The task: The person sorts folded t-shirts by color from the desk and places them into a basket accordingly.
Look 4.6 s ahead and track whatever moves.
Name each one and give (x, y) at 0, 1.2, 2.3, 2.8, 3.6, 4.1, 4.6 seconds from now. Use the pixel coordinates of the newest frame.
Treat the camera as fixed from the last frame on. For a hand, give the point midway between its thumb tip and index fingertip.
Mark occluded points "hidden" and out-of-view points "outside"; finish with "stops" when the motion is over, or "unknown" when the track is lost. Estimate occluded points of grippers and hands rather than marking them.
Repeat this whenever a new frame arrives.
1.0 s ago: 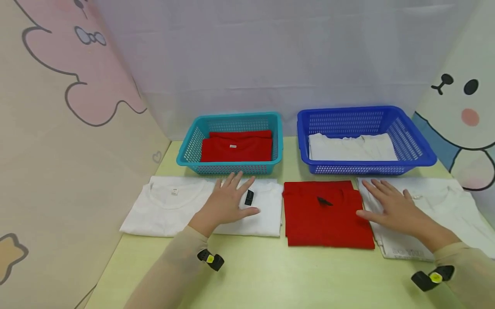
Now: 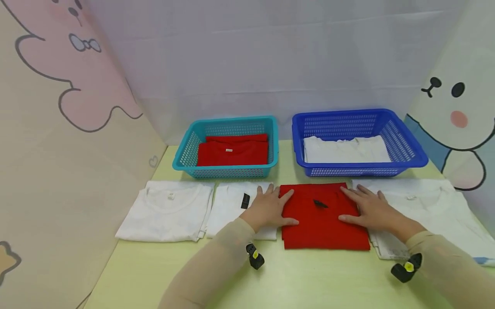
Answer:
folded red t-shirt with black tag: (324, 215) (325, 216) (324, 208) (310, 200) (263, 172) (235, 151) (228, 137)
left hand: (295, 206) (298, 207) (294, 197) (276, 185) (229, 163) (202, 143) (199, 126)
right hand: (340, 204) (342, 206) (346, 197) (333, 189) (290, 161) (259, 136) (250, 123)

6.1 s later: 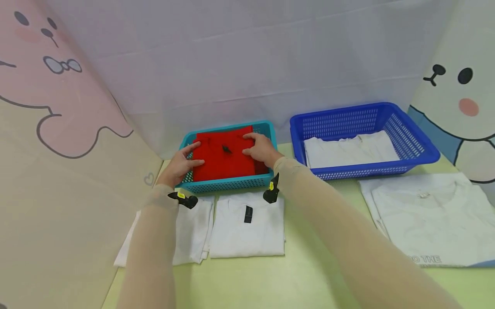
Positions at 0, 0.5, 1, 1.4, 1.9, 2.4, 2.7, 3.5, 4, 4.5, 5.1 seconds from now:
folded red t-shirt with black tag: (224, 156) (227, 160) (228, 164) stops
folded white t-shirt with black tag: (248, 225) (248, 225) (248, 225) (248, 225) (248, 225) (248, 225) (248, 225) (248, 225) (248, 225) (248, 225) (260, 225)
left hand: (201, 151) (204, 153) (205, 154) (205, 154) (204, 150) (201, 161) (207, 178) (221, 215) (229, 226) (231, 228) (244, 227)
right hand: (242, 143) (241, 147) (240, 149) (240, 149) (237, 143) (248, 145) (259, 154) (291, 191) (277, 212) (272, 222) (282, 222)

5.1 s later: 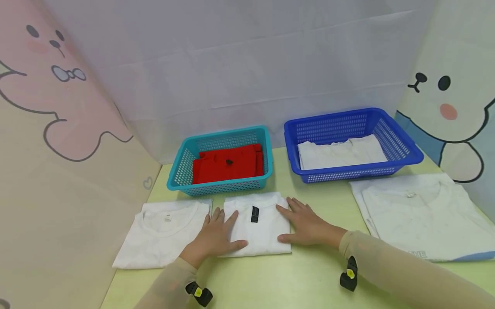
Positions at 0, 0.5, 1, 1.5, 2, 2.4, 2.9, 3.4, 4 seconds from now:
folded white t-shirt with black tag: (256, 224) (273, 221) (280, 220) (280, 221) (281, 223) (283, 224) (286, 222) (289, 219) (298, 210)
left hand: (240, 227) (257, 224) (260, 221) (257, 219) (258, 215) (260, 217) (260, 215) (262, 213) (266, 204)
right hand: (277, 221) (291, 218) (300, 216) (299, 219) (297, 215) (297, 213) (302, 211) (307, 209) (317, 197)

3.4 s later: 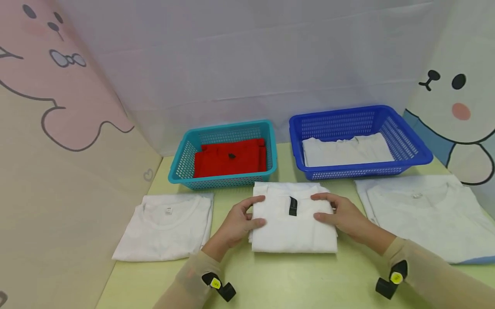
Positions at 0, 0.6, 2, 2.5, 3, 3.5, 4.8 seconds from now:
folded white t-shirt with black tag: (293, 217) (303, 208) (340, 148) (353, 137) (353, 136) (350, 137) (345, 146)
left hand: (265, 210) (270, 201) (306, 142) (320, 130) (323, 129) (323, 132) (326, 133)
right hand: (311, 207) (322, 195) (360, 133) (372, 123) (370, 120) (366, 122) (359, 130)

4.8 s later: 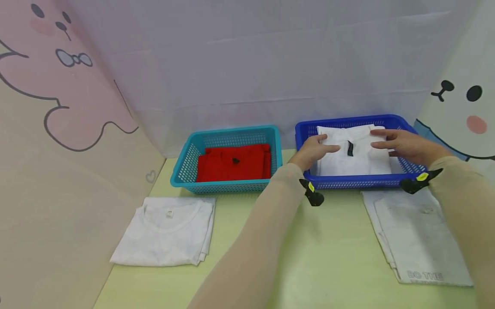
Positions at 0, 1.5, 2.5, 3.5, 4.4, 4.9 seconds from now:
left hand: (334, 140) (323, 134) (265, 174) (187, 199) (156, 222) (163, 230)
right hand: (369, 139) (381, 128) (360, 155) (291, 201) (218, 228) (200, 231)

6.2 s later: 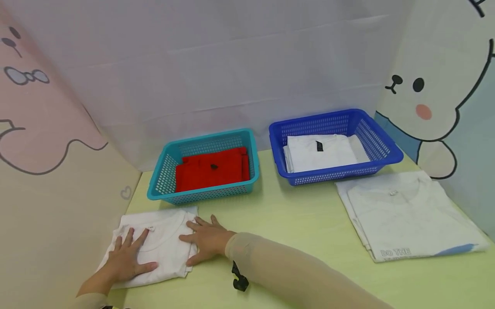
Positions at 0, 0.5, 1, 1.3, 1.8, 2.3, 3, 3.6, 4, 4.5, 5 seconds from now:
folded white t-shirt with pale tag: (152, 245) (162, 246) (177, 243) (194, 240) (220, 236) (247, 232) (265, 231) (274, 231) stops
left hand: (150, 247) (160, 247) (178, 244) (195, 240) (224, 234) (247, 231) (264, 229) (266, 227) (231, 219) (236, 228) (239, 225)

